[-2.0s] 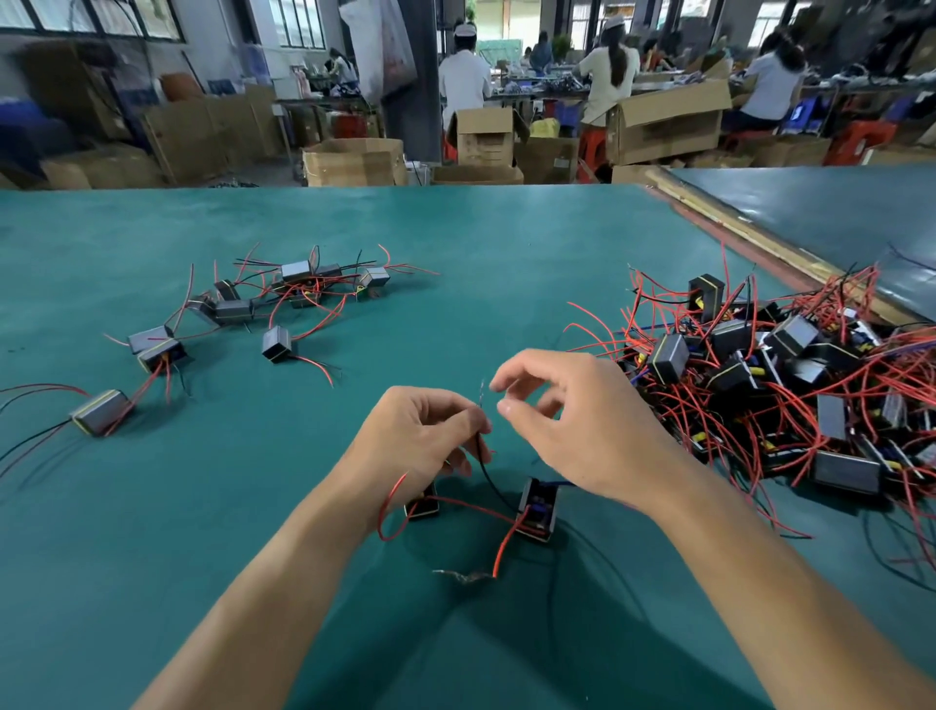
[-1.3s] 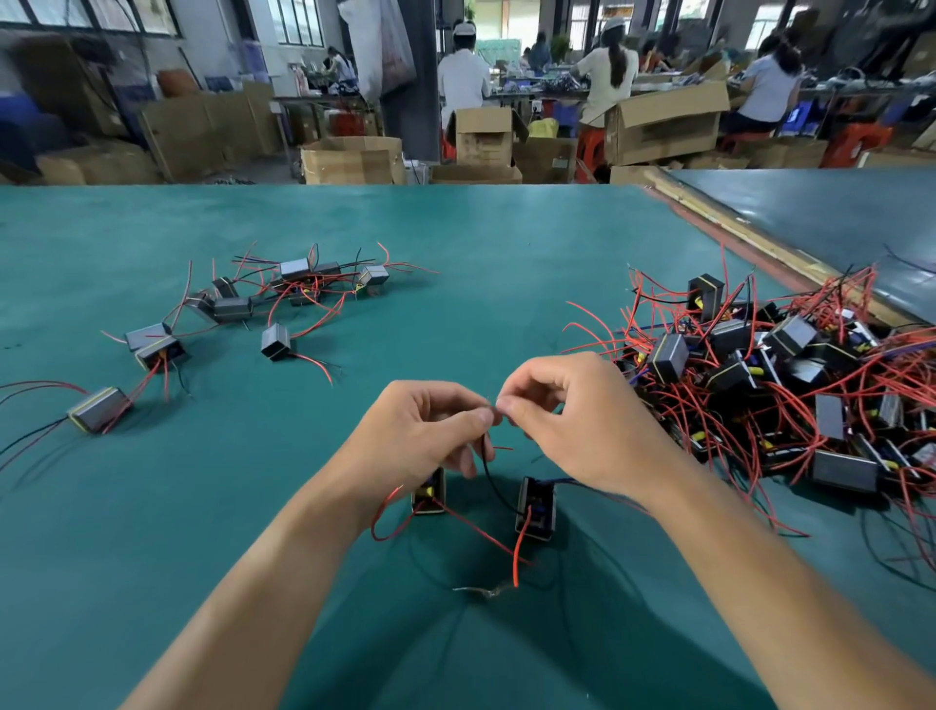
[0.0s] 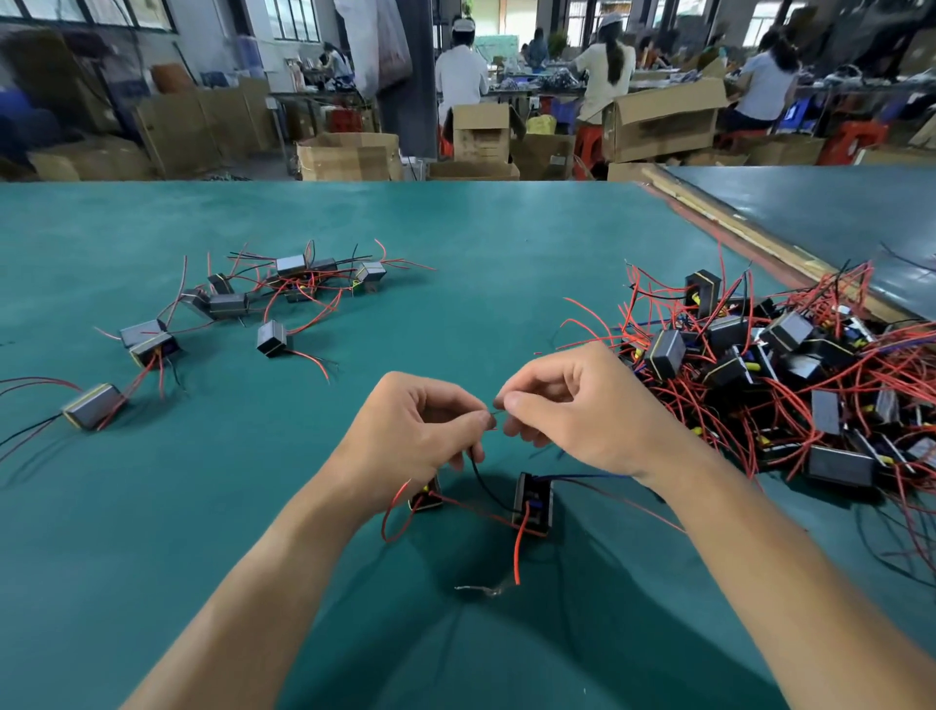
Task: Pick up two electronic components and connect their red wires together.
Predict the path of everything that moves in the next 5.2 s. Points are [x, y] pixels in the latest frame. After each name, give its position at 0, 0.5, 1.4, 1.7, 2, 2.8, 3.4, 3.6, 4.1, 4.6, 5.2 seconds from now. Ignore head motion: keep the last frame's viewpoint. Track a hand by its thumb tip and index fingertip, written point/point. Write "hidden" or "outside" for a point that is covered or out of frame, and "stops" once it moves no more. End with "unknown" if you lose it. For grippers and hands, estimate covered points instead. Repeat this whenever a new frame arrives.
left hand: [483, 418]/[494, 436] [482, 424]/[497, 438] [486, 420]/[490, 438] [492, 425]/[491, 447] [499, 427]/[497, 445] [482, 423]/[486, 440] [491, 424]/[493, 438] [485, 426]/[487, 442] [473, 428]/[476, 446] [480, 418]/[484, 426] [482, 420]/[486, 436]
right hand: [506, 399]/[501, 416] [500, 423]/[500, 438] [501, 416]/[508, 441] [497, 415]/[512, 453] [499, 424]/[509, 453] [501, 425]/[491, 435] [497, 439]/[507, 445] [495, 437]/[499, 438] [485, 422]/[508, 437] [508, 412]/[508, 429] [486, 431]/[497, 437]

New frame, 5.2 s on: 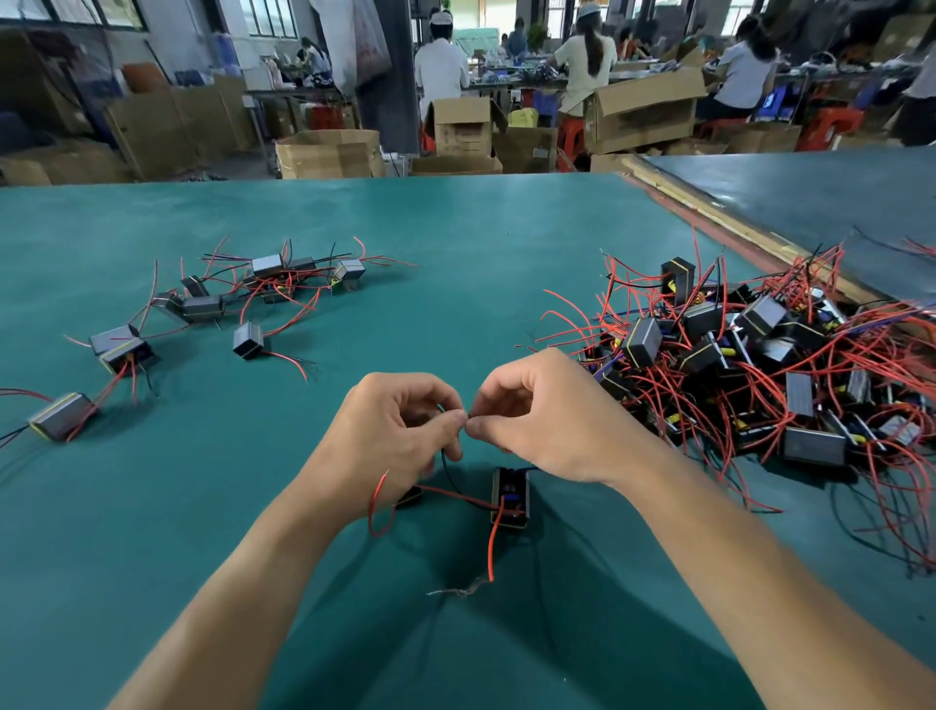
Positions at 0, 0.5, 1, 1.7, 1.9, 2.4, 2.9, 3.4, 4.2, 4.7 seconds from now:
black electronic module with red wires and yellow part: [408, 495] [402, 489] [400, 489] [403, 488] [401, 487] [402, 490] [400, 493] [392, 483] stops
left hand: [457, 413]/[461, 429] [449, 407]/[450, 418] [459, 397]/[460, 417] [439, 380]/[445, 404] [444, 381]/[459, 408] [454, 402]/[459, 433] [475, 431]/[468, 461] [453, 410]/[454, 423] [439, 389]/[439, 396] [415, 397]/[420, 400]
right hand: [462, 424]/[473, 430] [472, 400]/[476, 408] [519, 576]/[468, 548] [478, 371]/[481, 410] [471, 389]/[472, 408] [464, 413]/[465, 413] [467, 418]/[473, 424] [471, 391]/[475, 410] [477, 385]/[459, 401] [473, 384]/[455, 400]

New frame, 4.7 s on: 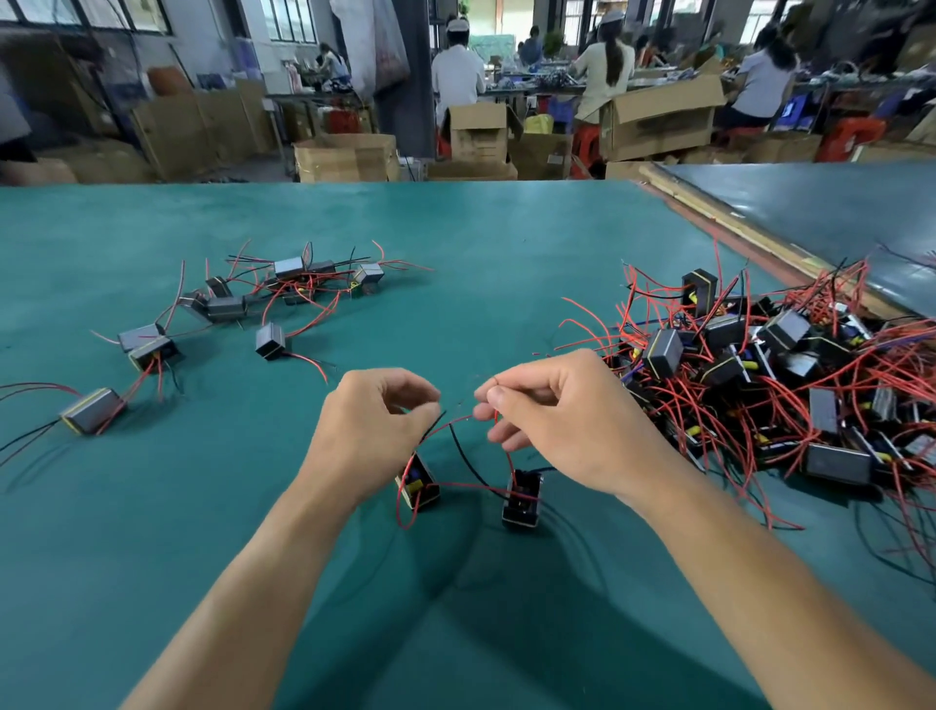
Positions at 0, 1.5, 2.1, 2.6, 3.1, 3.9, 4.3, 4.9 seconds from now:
black electronic module with red wires and yellow part: [417, 483] [439, 501] [444, 500] [448, 497] [443, 493] [437, 489] [438, 490] [448, 505]
left hand: [435, 402]/[442, 405] [476, 403]/[476, 388] [490, 412]/[493, 424] [496, 415]/[501, 434] [490, 412]/[491, 430] [488, 414]/[490, 431] [490, 416]/[495, 435] [487, 423]/[491, 440]
right hand: [495, 391]/[479, 407] [497, 377]/[485, 388] [486, 391]/[488, 399] [494, 394]/[487, 384] [496, 400]/[481, 401] [495, 400]/[497, 418] [496, 415]/[502, 430] [491, 418]/[486, 411]

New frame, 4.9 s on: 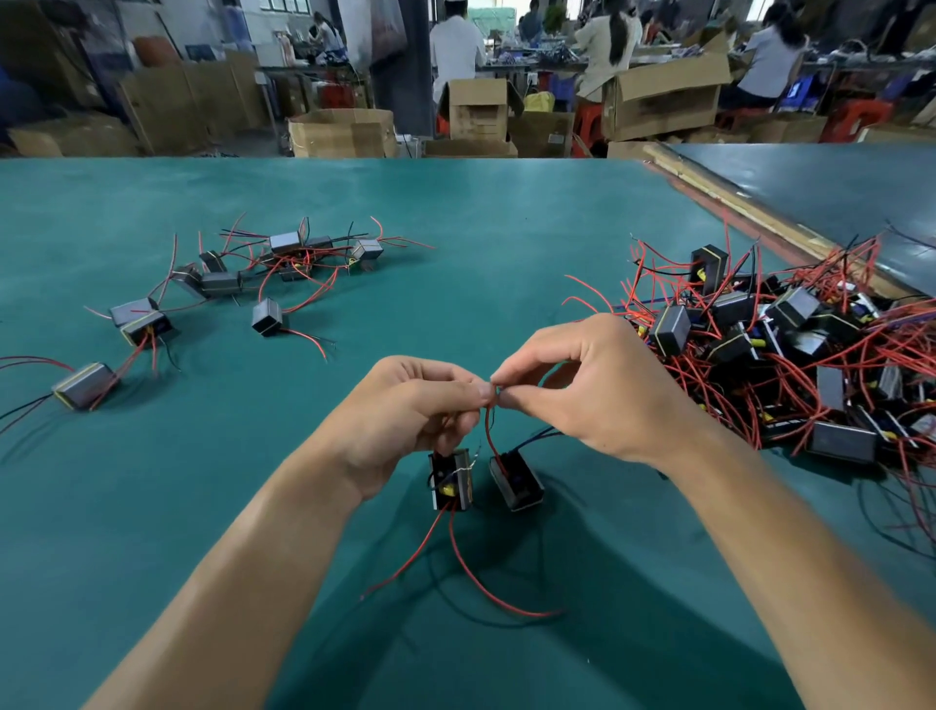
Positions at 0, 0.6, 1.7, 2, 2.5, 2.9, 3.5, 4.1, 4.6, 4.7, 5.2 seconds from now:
left hand: [490, 399]/[494, 415] [495, 396]/[491, 411] [504, 402]/[496, 416] [502, 408]/[495, 417] [494, 399]/[490, 411] [491, 400]/[491, 413] [496, 406]/[496, 423] [508, 414]/[497, 415] [495, 407]/[491, 418] [497, 399]/[494, 418] [497, 396]/[496, 415]
right hand: [494, 393]/[489, 386] [505, 415]/[493, 393] [500, 408]/[493, 392] [504, 406]/[492, 392] [487, 410]/[487, 396] [482, 400]/[487, 398] [498, 391]/[514, 417] [497, 388]/[496, 390] [498, 388]/[509, 410] [503, 394]/[519, 415] [516, 401]/[515, 407]

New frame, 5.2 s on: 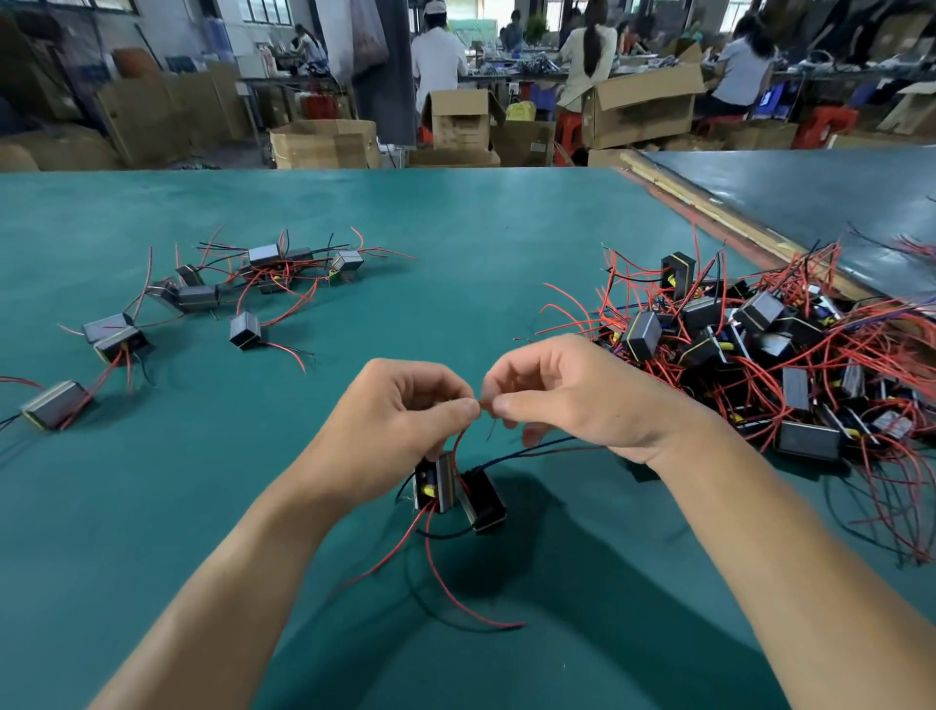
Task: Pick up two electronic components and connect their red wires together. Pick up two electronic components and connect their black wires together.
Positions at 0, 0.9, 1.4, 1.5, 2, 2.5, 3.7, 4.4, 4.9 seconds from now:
black electronic module with red wires and yellow part: [434, 482] [428, 485] [431, 483] [430, 481] [418, 467] [422, 468] [749, 139] hidden hidden
black electronic module with red, black and blue wires: [481, 499] [480, 500] [479, 500] [480, 497] [497, 486] [491, 483] [803, 158] hidden hidden
left hand: [470, 404]/[469, 423] [489, 418]/[477, 433] [465, 395]/[472, 414] [466, 393]/[470, 410] [448, 369]/[443, 380] [453, 373]/[457, 386] [391, 352]/[390, 352] [366, 359]/[336, 341] [272, 313]/[211, 292]
right hand: [488, 408]/[486, 414] [484, 410]/[503, 418] [473, 388]/[478, 401] [472, 380]/[479, 397] [458, 411]/[477, 442] [434, 444]/[461, 450] [796, 102]/[775, 135] [583, 313]/[580, 276] [464, 414]/[455, 399]

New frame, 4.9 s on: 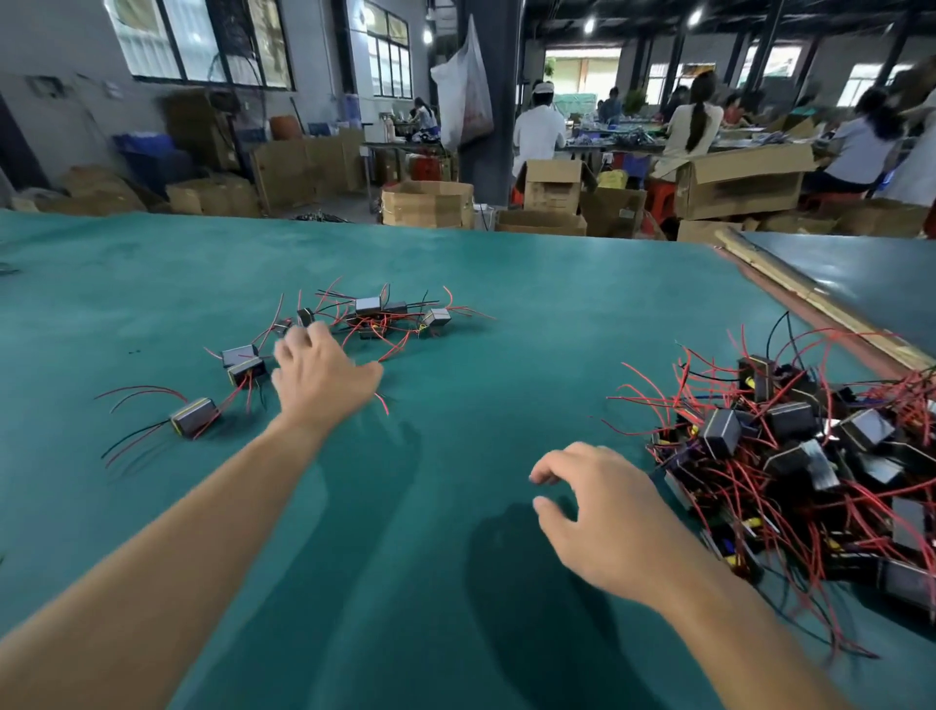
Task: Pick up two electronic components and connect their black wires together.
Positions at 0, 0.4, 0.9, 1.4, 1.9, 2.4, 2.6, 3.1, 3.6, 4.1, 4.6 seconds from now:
gray electronic module with red and black wires: [195, 417] hidden hidden hidden [502, 532] [489, 492] [475, 501] [470, 506] [465, 523] [458, 484] [440, 461]
gray electronic module with red and black wires: [247, 370] [258, 369] [270, 368] [403, 403] [565, 504] [576, 462] [583, 465] [544, 544] [547, 542] [583, 541] [599, 586]
left hand: [370, 361]/[324, 336] [270, 370]/[253, 369] [274, 373]/[256, 365] [413, 403]/[403, 401] [508, 485]/[514, 462] [500, 513]/[490, 511] [489, 510]/[474, 512] [489, 470]/[478, 469] [505, 498]/[511, 481] [454, 432]/[447, 445] [433, 469]/[457, 453]
right hand: [531, 487]/[524, 469] [511, 500]/[508, 491] [505, 508]/[502, 506] [515, 503]/[510, 505] [557, 517]/[536, 492] [575, 442]/[575, 435] [596, 443]/[576, 440] [566, 505]/[543, 495] [540, 470]/[558, 498] [579, 459]/[578, 488] [533, 476]/[549, 509]

